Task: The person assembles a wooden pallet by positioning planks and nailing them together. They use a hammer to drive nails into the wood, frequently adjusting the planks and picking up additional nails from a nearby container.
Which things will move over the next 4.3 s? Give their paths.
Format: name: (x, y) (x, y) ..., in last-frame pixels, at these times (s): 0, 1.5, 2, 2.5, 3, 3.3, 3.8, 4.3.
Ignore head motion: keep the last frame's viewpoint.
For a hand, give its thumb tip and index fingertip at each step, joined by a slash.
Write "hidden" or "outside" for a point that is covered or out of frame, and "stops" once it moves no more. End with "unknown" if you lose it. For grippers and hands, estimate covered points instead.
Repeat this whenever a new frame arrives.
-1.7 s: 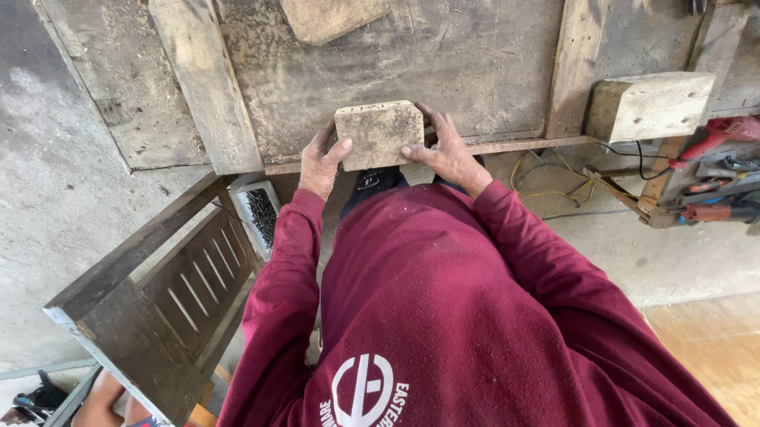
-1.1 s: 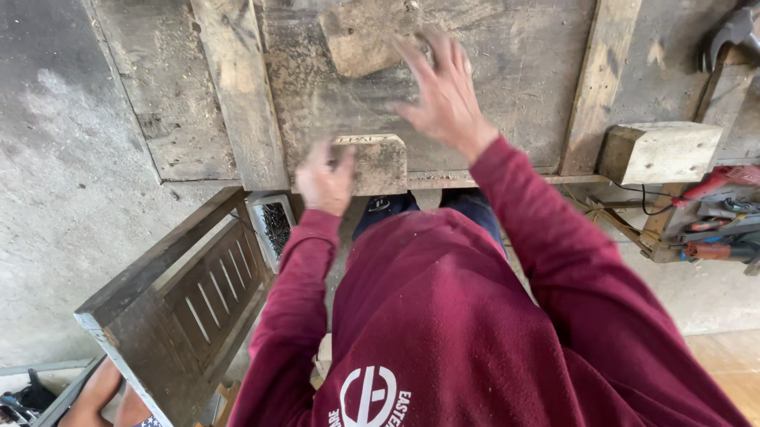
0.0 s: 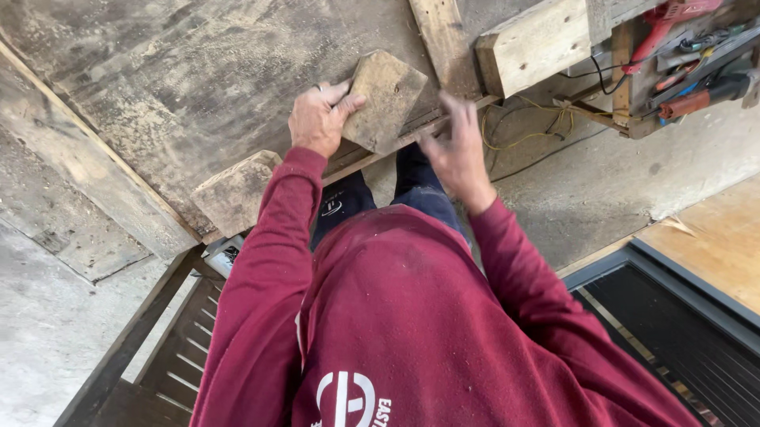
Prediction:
brownish chamfered wooden block: (382, 101) (390, 111) (392, 86) stops
pale wooden block with holes: (534, 45) (534, 45) (534, 45) (546, 34) (533, 25) (543, 28) (529, 2) (528, 11)
left hand: (367, 100)/(352, 81) (380, 158)/(332, 100) (382, 156)/(338, 135) (517, 112)/(492, 47) (523, 87)/(503, 6) (549, 65)/outside outside outside
right hand: (417, 137)/(437, 97) (437, 135)/(416, 67) (438, 156)/(453, 99) (603, 34)/(602, 21) (603, 42)/(588, 44) (611, 32)/(626, 7) outside outside

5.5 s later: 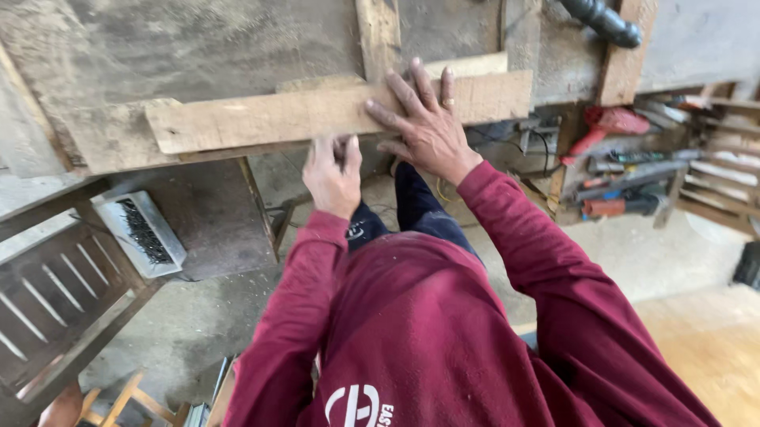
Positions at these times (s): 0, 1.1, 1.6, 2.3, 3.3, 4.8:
long wooden plank: (342, 111) (350, 111) (360, 114) (318, 110) (299, 130) (346, 103)
left hand: (356, 144)/(346, 139) (450, 123)/(439, 65) (458, 116)/(453, 61) (199, 148)/(204, 153) (307, 164)/(251, 115) (427, 121)/(418, 56)
right hand: (382, 150)/(368, 106) (507, 108)/(511, 97) (511, 108)/(511, 100) (484, 99)/(481, 84) (470, 92)/(481, 94) (496, 100)/(498, 88)

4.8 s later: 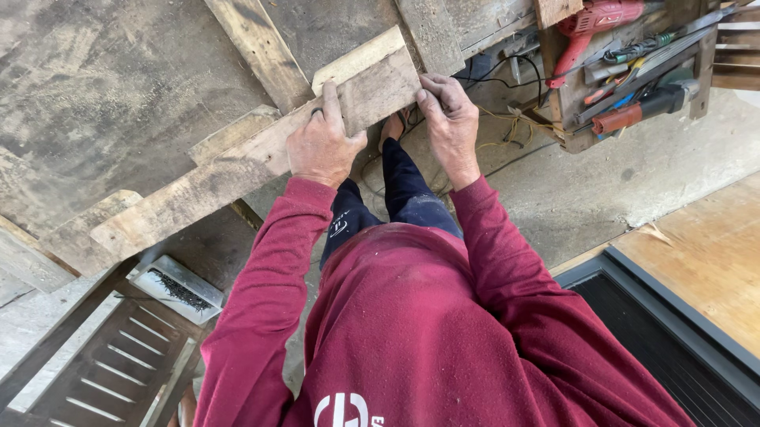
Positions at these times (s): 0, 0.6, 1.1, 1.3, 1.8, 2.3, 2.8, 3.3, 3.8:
claw hammer with black handle: hidden hidden hidden hidden (443, 26) (429, 216) (416, 218) (418, 184) (412, 172)
handful of nails: hidden hidden hidden (321, 134) (337, 128) (341, 140) (334, 93) hidden hidden
left hand: (364, 134)/(325, 77) (363, 136)/(325, 76) (362, 133)/(325, 82) (322, 122)/(328, 105) (323, 111)/(329, 103) (349, 113)/(351, 111) (365, 94)/(364, 81) (383, 90)/(384, 77) (379, 89)/(385, 73)
right hand: (421, 93)/(420, 80) (407, 66)/(405, 39) (426, 47)/(425, 24) unknown

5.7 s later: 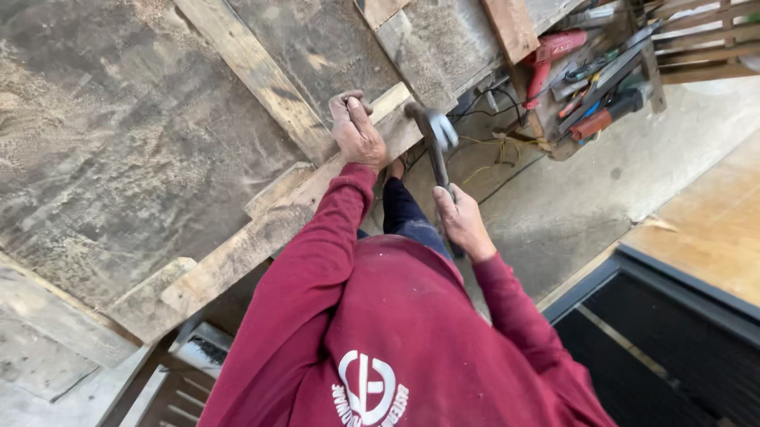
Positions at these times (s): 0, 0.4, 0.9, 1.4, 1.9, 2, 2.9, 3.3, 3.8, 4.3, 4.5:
claw hammer with black handle: (437, 164) (440, 194) (438, 225) (437, 224) (440, 225) (455, 219) (426, 130) (442, 212) (457, 223) (473, 214) (618, 384)
handful of nails: (353, 100) (357, 105) (357, 164) hidden hidden hidden hidden (333, 180) (334, 166) (332, 152) (336, 156)
left hand: (353, 103)/(360, 98) (359, 111)/(358, 90) (381, 160)/(380, 158) (387, 170)/(389, 161) (388, 172)/(388, 159) (390, 171)/(389, 154) (393, 183)/(377, 164) (334, 182)/(334, 166) (330, 172)/(332, 157) (330, 169)/(333, 156) (331, 166)/(333, 151)
right hand: (438, 187)/(440, 202) (435, 209)/(434, 218) (428, 237)/(430, 247) (431, 240)/(431, 252) (440, 244)/(441, 253) (451, 244)/(448, 253) (448, 161)/(452, 167) (445, 234)/(449, 240) (471, 233)/(464, 238) (480, 247)/(482, 250) (568, 308)/(521, 249)

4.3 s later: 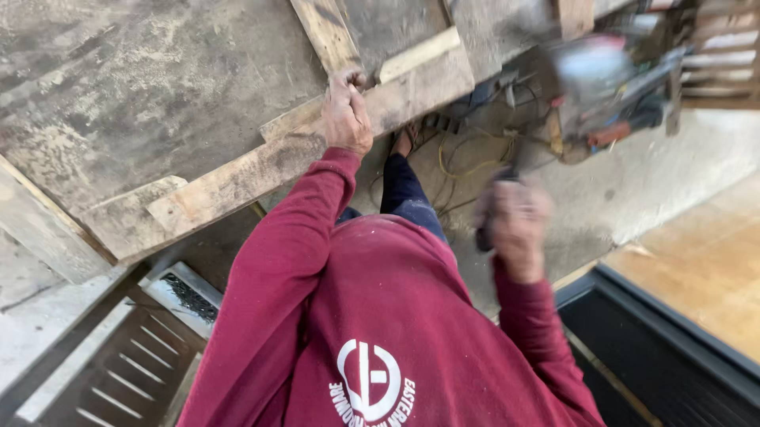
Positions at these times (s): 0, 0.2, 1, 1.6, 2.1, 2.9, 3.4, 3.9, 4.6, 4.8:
weathered chamfered wooden block: (131, 218) (131, 218) (131, 218) (131, 218) (131, 260) (205, 229) (188, 210) (185, 208) (191, 208) (196, 201)
long wooden plank: (309, 144) (309, 144) (309, 144) (309, 144) (326, 161) (324, 140) (333, 151) (320, 160) (322, 160) (328, 149)
claw hammer with black handle: (522, 136) (681, 298) (384, 48) (278, 49) (293, 55) stops
handful of nails: (357, 82) (361, 88) (301, 142) hidden hidden hidden hidden hidden hidden hidden
left hand: (351, 99)/(357, 87) (353, 96)/(359, 81) (306, 137)/(301, 129) (126, 306)/(120, 306) (78, 292)/(88, 271) (123, 276)/(133, 249) (164, 267)/(115, 230) (168, 276)/(114, 241) (137, 279)/(131, 275) (138, 284)/(132, 279)
right hand: (490, 210)/(490, 214) (577, 273)/(540, 210) (386, 125)/(399, 107) (270, 127)/(247, 112) (214, 276)/(187, 233) (244, 230)/(208, 223) (205, 224)/(213, 189) (211, 240)/(216, 192) (259, 224)/(236, 220) (277, 212)/(250, 219)

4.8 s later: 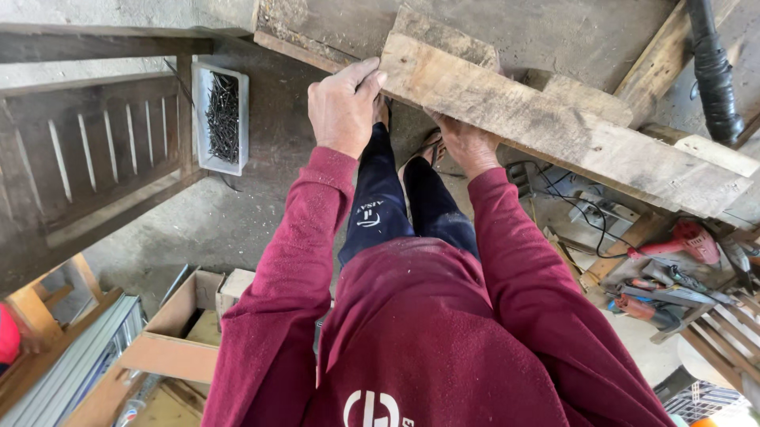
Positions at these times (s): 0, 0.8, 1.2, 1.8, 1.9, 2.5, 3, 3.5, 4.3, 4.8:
weathered chamfered wooden block: (445, 45) (438, 47) (439, 45) (437, 39) (436, 42) (439, 45) (434, 46) (448, 75) stops
long wooden plank: (564, 128) (549, 119) (557, 124) stops
claw hammer with black handle: (708, 47) (708, 47) (708, 47) (708, 47) (708, 47) (708, 47) (708, 47) (708, 47) (683, 67) (583, 142)
handful of nails: hidden hidden hidden hidden hidden hidden hidden (330, 108) (539, 181) (483, 217)
left hand: (380, 75)/(374, 62) (378, 74)/(372, 63) (375, 77)/(361, 52) (377, 70)/(377, 54) (377, 73)/(376, 42) (377, 73)/(380, 36) (370, 71)/(370, 31) (324, 77)/(338, 62) (513, 154)/(536, 169) (468, 192)/(476, 194)
right hand: (449, 123)/(427, 104) (424, 114)/(435, 84) (428, 120)/(446, 94) (431, 125)/(483, 75) (432, 128)/(490, 74) (430, 118)/(443, 99) (428, 113)/(453, 85) (434, 154)/(471, 121) (689, 115)/(709, 110) (523, 223)/(527, 211)

